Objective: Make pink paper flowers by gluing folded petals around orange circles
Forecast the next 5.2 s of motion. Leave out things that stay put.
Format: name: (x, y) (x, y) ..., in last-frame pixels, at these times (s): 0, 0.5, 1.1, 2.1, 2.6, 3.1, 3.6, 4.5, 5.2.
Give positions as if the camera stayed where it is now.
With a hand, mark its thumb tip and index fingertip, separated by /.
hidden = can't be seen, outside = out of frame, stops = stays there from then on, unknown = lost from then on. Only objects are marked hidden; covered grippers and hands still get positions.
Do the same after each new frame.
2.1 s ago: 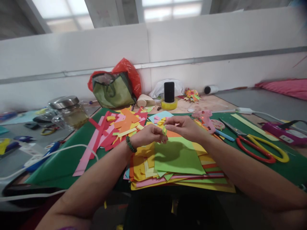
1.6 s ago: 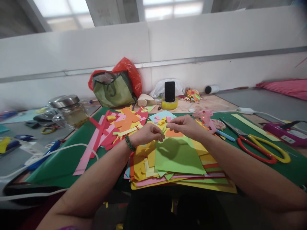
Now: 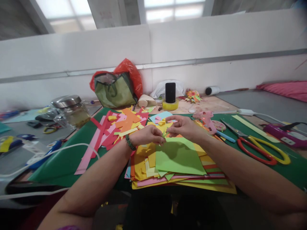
folded green paper strip: (165, 133) (165, 134) (165, 133) (164, 134) (164, 136) (164, 132) (163, 124) (162, 122) (164, 136)
left hand: (168, 143)/(164, 145) (166, 144)/(161, 147) (167, 145)/(163, 146) (166, 146)/(161, 147) (166, 147)/(162, 148) (167, 143)/(163, 145) (169, 134)/(166, 136) (164, 121)/(165, 116) (165, 138)/(163, 139)
right hand: (165, 131)/(165, 121) (166, 130)/(164, 130) (168, 131)/(165, 126) (167, 130)/(162, 130) (166, 133)/(167, 134) (171, 114)/(165, 119) (162, 132)/(162, 128) (166, 127)/(167, 130) (169, 137)/(169, 141)

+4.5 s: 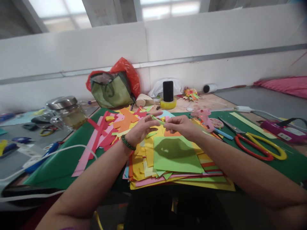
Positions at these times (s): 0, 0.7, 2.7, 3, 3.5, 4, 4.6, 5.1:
pink hot glue gun: (203, 116) (203, 116) hidden (185, 131) (176, 137) (179, 138) (194, 120) (198, 113)
folded green paper strip: (159, 121) (162, 135) (161, 146) (160, 146) (161, 147) (161, 148) (161, 146) (156, 123)
left hand: (161, 120)/(163, 115) (163, 137)/(161, 138) (159, 149)/(158, 148) (159, 150)/(158, 143) (158, 150)/(158, 142) (160, 150)/(158, 142) (159, 149)/(160, 143) (161, 127)/(156, 125)
right hand: (163, 126)/(165, 129) (166, 136)/(167, 140) unknown

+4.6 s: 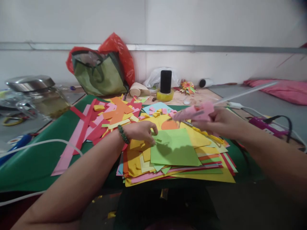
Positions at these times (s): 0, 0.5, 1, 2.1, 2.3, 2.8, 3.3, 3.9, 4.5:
pink hot glue gun: (198, 113) (195, 106) stops
folded green paper strip: (157, 140) (155, 116) (160, 118) (160, 125) stops
left hand: (156, 143)/(156, 136) (160, 119)/(154, 118) (163, 120)/(156, 121) (161, 126)/(161, 133) (161, 127)/(162, 133) (160, 127)/(163, 132) (162, 126)/(164, 130) (163, 125)/(164, 132) (162, 125)/(166, 128)
right hand: (191, 121)/(202, 126) (189, 109)/(197, 116) (162, 117)/(166, 122) (163, 121)/(167, 121) (162, 121)/(167, 120) (162, 121)/(168, 120) (164, 121)/(168, 120) (164, 119)/(167, 114) (165, 119)/(169, 113)

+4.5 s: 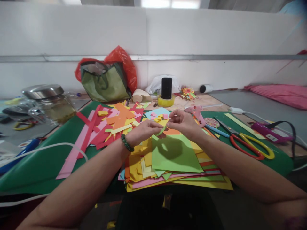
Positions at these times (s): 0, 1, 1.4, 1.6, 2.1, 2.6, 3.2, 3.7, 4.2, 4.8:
folded green paper strip: (163, 129) (165, 124) (161, 119) (159, 118) (157, 119) (137, 107) hidden hidden hidden hidden
small green paper strip: (139, 141) (139, 141) (139, 141) (139, 141) (139, 141) (139, 141) (149, 130) (148, 125) (130, 116) hidden
left hand: (164, 130)/(167, 133) (166, 131)/(165, 128) (168, 125)/(165, 121) (167, 122)/(162, 119) (168, 123)/(167, 117) (148, 115)/(146, 108) (148, 136)/(149, 125) (143, 131)/(141, 133) (126, 121)/(128, 123) (130, 112)/(127, 114)
right hand: (166, 125)/(170, 118) (163, 125)/(168, 118) (170, 117)/(176, 115) (169, 121)/(171, 119) (169, 125)/(166, 128) (169, 120)/(168, 120) (166, 123)/(166, 123) (164, 125)/(165, 128) (160, 137)/(158, 139) (192, 154)/(189, 147)

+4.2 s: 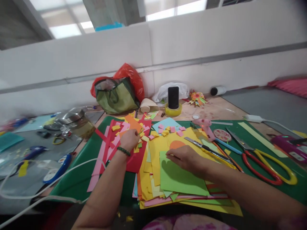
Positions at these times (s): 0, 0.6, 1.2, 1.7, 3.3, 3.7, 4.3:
green paper sheet: (181, 175) (181, 175) (180, 171) (122, 125) (119, 133) stops
left hand: (137, 136)/(138, 136) (140, 130)/(137, 131) (166, 158)/(165, 157) (113, 125)/(112, 125) outside outside/(244, 211) (199, 187)/(204, 180)
right hand: (168, 155)/(167, 155) (200, 176)/(197, 166) (196, 193)/(189, 170) (225, 181)/(218, 180) unknown

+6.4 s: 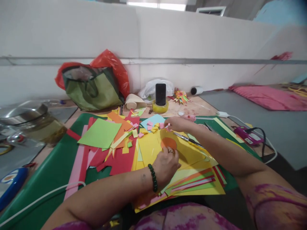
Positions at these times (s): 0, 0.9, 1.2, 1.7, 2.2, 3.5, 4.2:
folded pink paper petal: hidden (177, 135) (176, 141) (171, 140) (229, 116) hidden (173, 143)
left hand: (179, 165)/(174, 152) (171, 160)/(172, 156) (173, 160)/(172, 159) (173, 147)/(180, 139) (150, 126)/(148, 128) (124, 105)/(132, 116) (182, 173)/(172, 153)
right hand: (170, 127)/(165, 127) (175, 133)/(178, 132) (174, 140)/(177, 137) (171, 139)/(170, 137) (220, 113)/(231, 111) (148, 117)/(148, 115) (172, 144)/(171, 142)

